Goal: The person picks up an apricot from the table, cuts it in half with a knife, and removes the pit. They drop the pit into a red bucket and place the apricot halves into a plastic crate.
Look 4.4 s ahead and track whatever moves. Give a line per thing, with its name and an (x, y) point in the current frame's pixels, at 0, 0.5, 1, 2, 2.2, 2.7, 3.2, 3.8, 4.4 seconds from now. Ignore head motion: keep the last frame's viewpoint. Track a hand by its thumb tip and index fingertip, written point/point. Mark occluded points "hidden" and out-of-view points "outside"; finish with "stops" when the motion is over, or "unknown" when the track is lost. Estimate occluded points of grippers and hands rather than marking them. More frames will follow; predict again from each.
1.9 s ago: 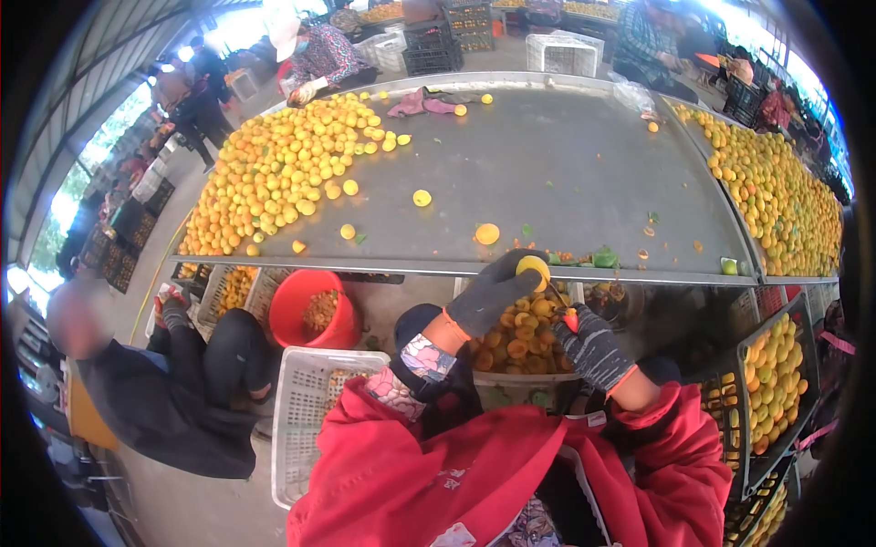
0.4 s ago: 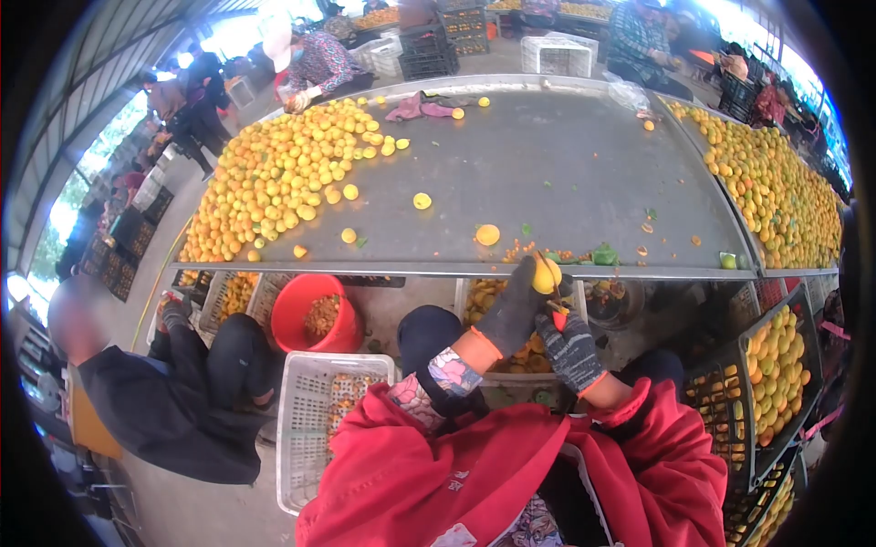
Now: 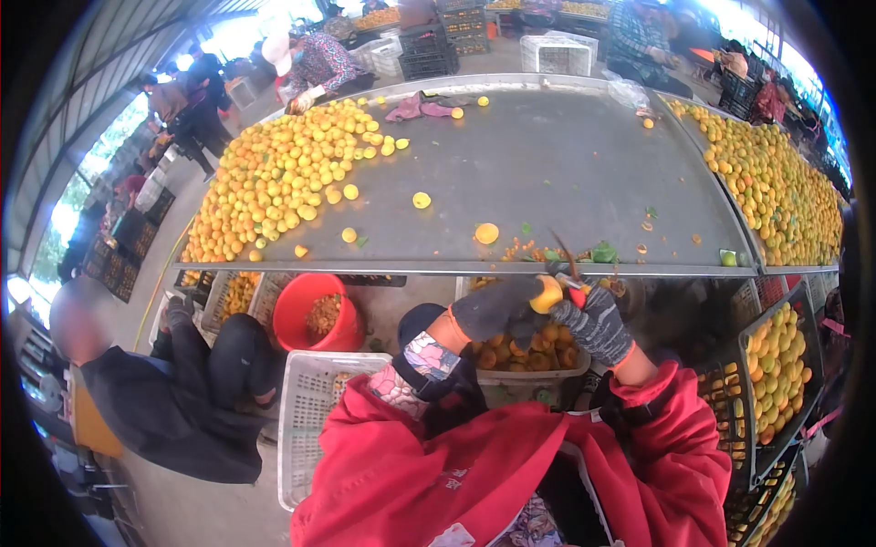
curved knife with red handle: (575, 278) (583, 280) (602, 255) (653, 277) (652, 264) (649, 255) (568, 321) (540, 328) (555, 327)
apricot: (546, 294) (558, 288) (559, 282) (562, 310) (563, 311) (560, 305) (545, 305) hidden hidden
left hand: (537, 274)/(558, 299) (556, 290)/(556, 257) (552, 286)/(554, 258) (548, 281)/(565, 314) (552, 284)/(566, 314) (552, 281)/(566, 306) (537, 282)/(558, 302) (498, 324)/(505, 314) (399, 298)/(389, 286)
right hand: (553, 311)/(556, 287) (550, 309)/(557, 279) (563, 302)/(571, 271) (610, 263)/(604, 278) (615, 255)/(609, 276) (609, 255)/(602, 273) (554, 327)/(562, 311) (538, 334)/(541, 316) (553, 339)/(558, 327)

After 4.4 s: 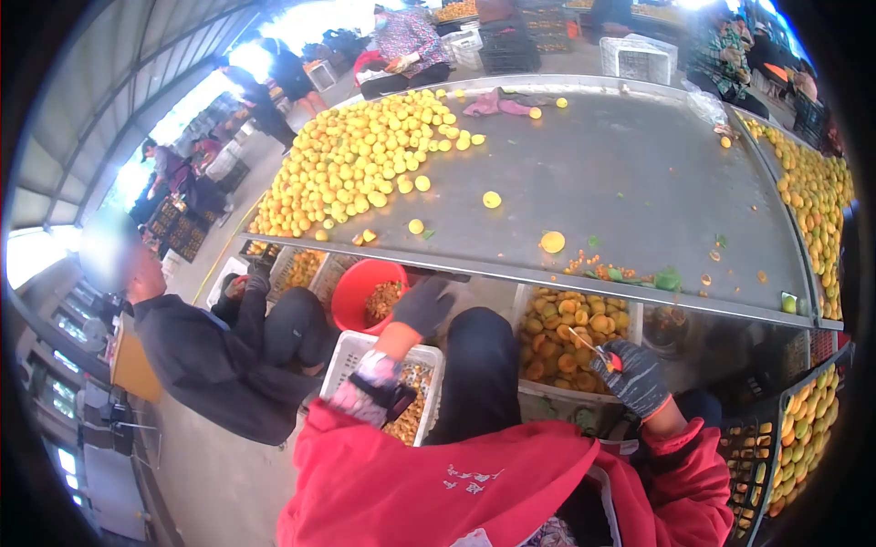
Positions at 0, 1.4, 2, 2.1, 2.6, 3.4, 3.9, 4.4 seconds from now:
curved knife with red handle: (602, 354) (694, 310) (676, 326) (674, 327) (663, 321) (663, 292) (620, 305) (636, 250)
apricot: (552, 242) (640, 327) (607, 325) (606, 325) (611, 337) (601, 296) (594, 313) (602, 263)
left hand: (454, 298)/(447, 285) (638, 339)/(649, 301) (614, 340)/(623, 309) (614, 346)/(624, 303) (617, 368)/(631, 314) (612, 320)/(616, 275) (607, 335)/(613, 296) (620, 283)/(619, 243)
right hand: (597, 367)/(606, 354) (641, 343)/(645, 330) (660, 355)/(660, 337) (658, 354)/(658, 338) (630, 346)/(640, 336) (634, 312)/(638, 289) (613, 333)/(620, 302) (627, 270)/(631, 255)

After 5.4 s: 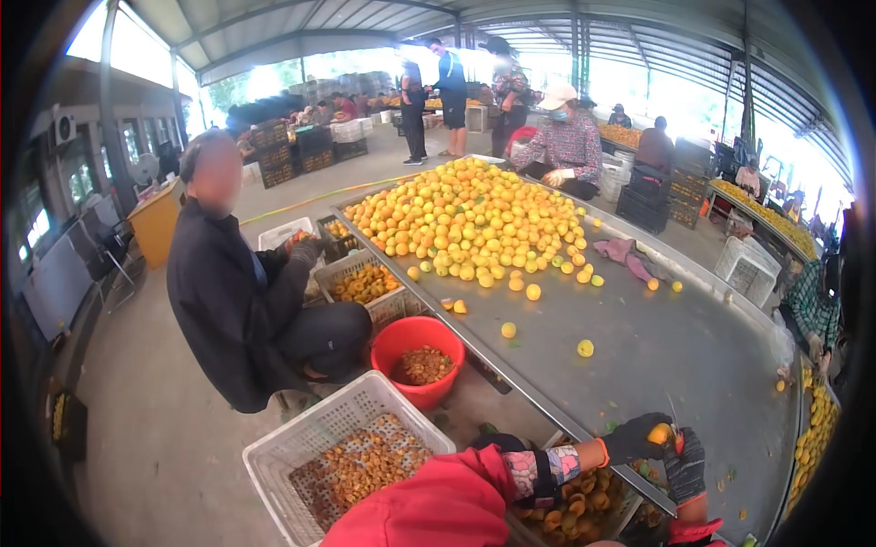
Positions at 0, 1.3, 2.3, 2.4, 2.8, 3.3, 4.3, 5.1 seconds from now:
apricot: (660, 435) (646, 418) (646, 424) (646, 425) (650, 428) (656, 434) (656, 435) (655, 415)
left hand: (660, 452)/(669, 419) (652, 428)/(656, 412) (650, 434)/(659, 416) (651, 434)/(659, 417) (651, 442)/(661, 425) (656, 453)/(670, 431) (659, 455)/(666, 430) (656, 419)/(661, 409)
right hand: (668, 443)/(675, 439) (676, 437)/(686, 432) (675, 445)/(680, 440) (676, 446)/(681, 442) (670, 451)/(675, 444) (661, 457)/(666, 450) (645, 467)/(647, 456) (668, 448)/(673, 444)

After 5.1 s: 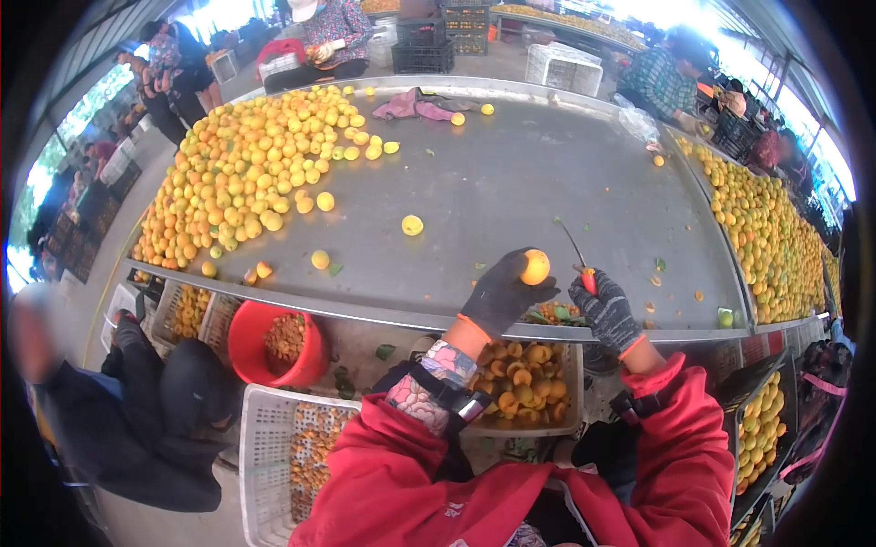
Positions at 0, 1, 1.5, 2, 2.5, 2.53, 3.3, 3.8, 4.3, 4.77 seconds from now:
curved knife with red handle: (584, 271) (570, 306) (564, 310) (560, 311) (561, 312) (562, 311) (555, 311) (554, 319) (564, 316) (568, 278)
apricot: (535, 267) (532, 268) (537, 270) (539, 276) (539, 280) (539, 279) (531, 277) (538, 281) (540, 272) (546, 285)
left hand: (538, 272)/(538, 255) (543, 289)/(535, 251) (547, 283)/(539, 257) (535, 264)/(549, 271) (531, 268)/(546, 276) (531, 267)/(544, 271) (524, 261)/(541, 276) (532, 262)/(549, 277) (523, 255)/(547, 269) (533, 261)/(557, 280)
right hand: (576, 291)/(579, 283) (558, 328)/(564, 322) (552, 329)/(562, 323) (548, 330)/(557, 322) (548, 333)/(549, 326) (551, 334)/(550, 325) (549, 337)/(546, 329) (542, 333)/(540, 327) (545, 329)/(553, 326) (544, 302)/(547, 274)

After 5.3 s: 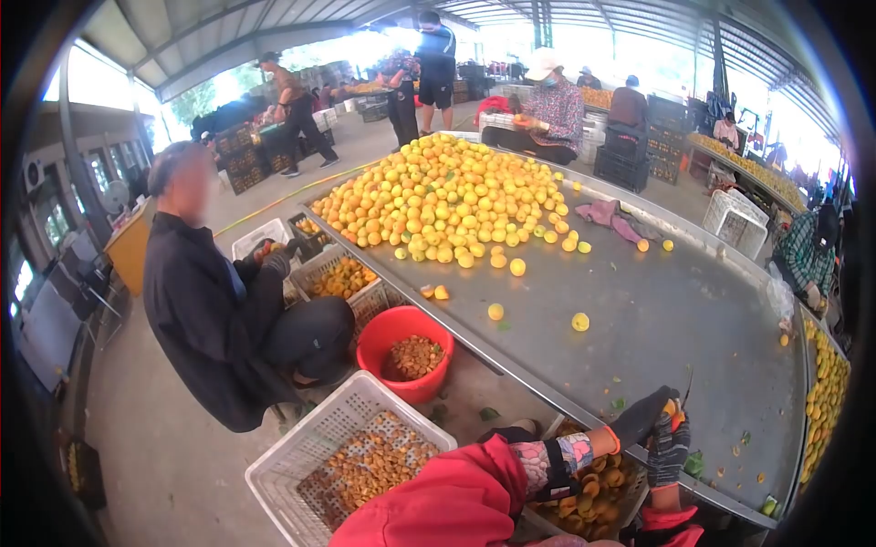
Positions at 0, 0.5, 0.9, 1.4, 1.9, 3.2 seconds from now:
curved knife with red handle: (680, 410) (686, 415) (698, 407) (707, 412) (727, 417) (741, 417)
apricot: (669, 408) (671, 405) (679, 405) (670, 418) (677, 420) (672, 436)
left hand: (667, 387)/(679, 403) (670, 406)/(675, 390) (674, 407)/(678, 395) (672, 400)/(679, 404) (681, 412)/(681, 414) (677, 422)/(680, 425)
right hand: (662, 416)/(668, 404) (660, 421)/(666, 409) (672, 414)/(672, 409) (670, 434)/(680, 419) (716, 411)/(711, 411) (711, 402)/(708, 411)

